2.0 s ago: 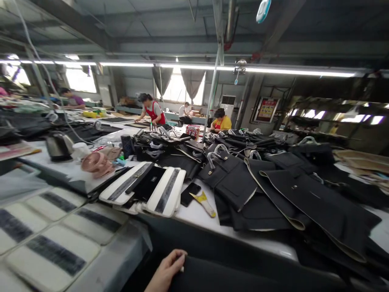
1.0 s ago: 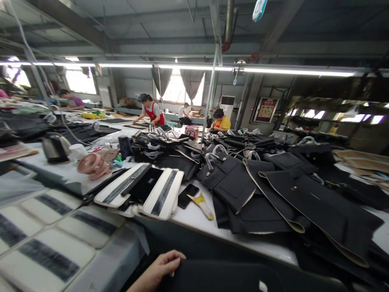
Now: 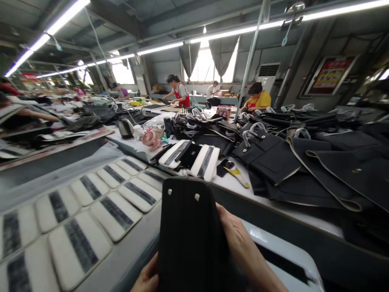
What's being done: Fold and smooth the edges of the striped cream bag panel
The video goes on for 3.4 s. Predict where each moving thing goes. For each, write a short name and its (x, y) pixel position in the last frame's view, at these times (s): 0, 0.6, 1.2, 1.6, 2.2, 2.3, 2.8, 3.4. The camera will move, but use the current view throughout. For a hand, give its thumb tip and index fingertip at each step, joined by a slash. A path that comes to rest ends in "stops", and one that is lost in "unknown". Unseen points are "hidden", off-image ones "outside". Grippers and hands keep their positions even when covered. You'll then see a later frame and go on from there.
black bag with studded base: (191, 239) (179, 276) (196, 266) (195, 258) (194, 257) (184, 261) (170, 268) (177, 261)
left hand: (157, 272)/(170, 249) (157, 254)/(159, 233) (176, 237)/(176, 244) (179, 229)/(176, 230) (170, 215)/(170, 215) (174, 223)/(175, 200) (145, 226)/(142, 217) (162, 235)/(157, 222)
right hand: (214, 208)/(203, 196) (194, 235)/(198, 220) (209, 230)/(211, 229) (210, 235)/(213, 232) (211, 231)/(212, 244) (201, 240)/(205, 255) outside/(223, 255) (194, 228)/(194, 222)

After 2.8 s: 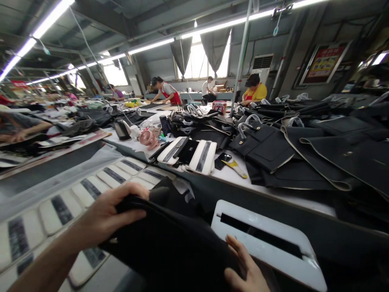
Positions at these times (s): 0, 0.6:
black bag with studded base: (170, 247) (178, 243)
left hand: (144, 211)/(141, 204) (163, 221)/(158, 211)
right hand: (222, 267)/(221, 237) (192, 213)/(192, 209)

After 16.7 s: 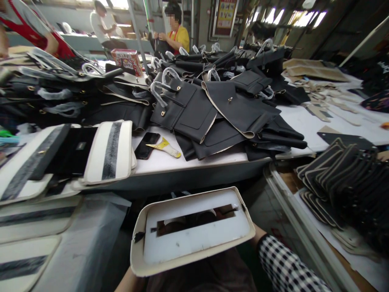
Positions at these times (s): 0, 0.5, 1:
left hand: (160, 228)/(161, 224) (159, 230)/(162, 225) (139, 213)/(148, 217)

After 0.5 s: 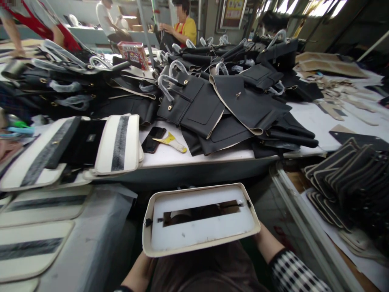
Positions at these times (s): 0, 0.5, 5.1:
striped cream bag panel: (119, 143) (119, 143) (102, 145)
left hand: (166, 221)/(169, 217) (149, 204)/(156, 208) (62, 168)/(53, 164)

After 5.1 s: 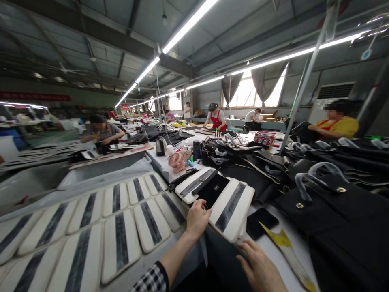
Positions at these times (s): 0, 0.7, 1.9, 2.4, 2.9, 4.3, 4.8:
striped cream bag panel: (231, 208) hidden (247, 220) (244, 194) hidden hidden hidden
striped cream bag panel: (196, 184) (196, 184) (198, 208) (206, 198) (207, 203) (209, 221) (209, 221)
right hand: (241, 255)/(236, 252) (237, 231)/(237, 227) (253, 214)/(249, 213) (254, 184)/(250, 182) unknown

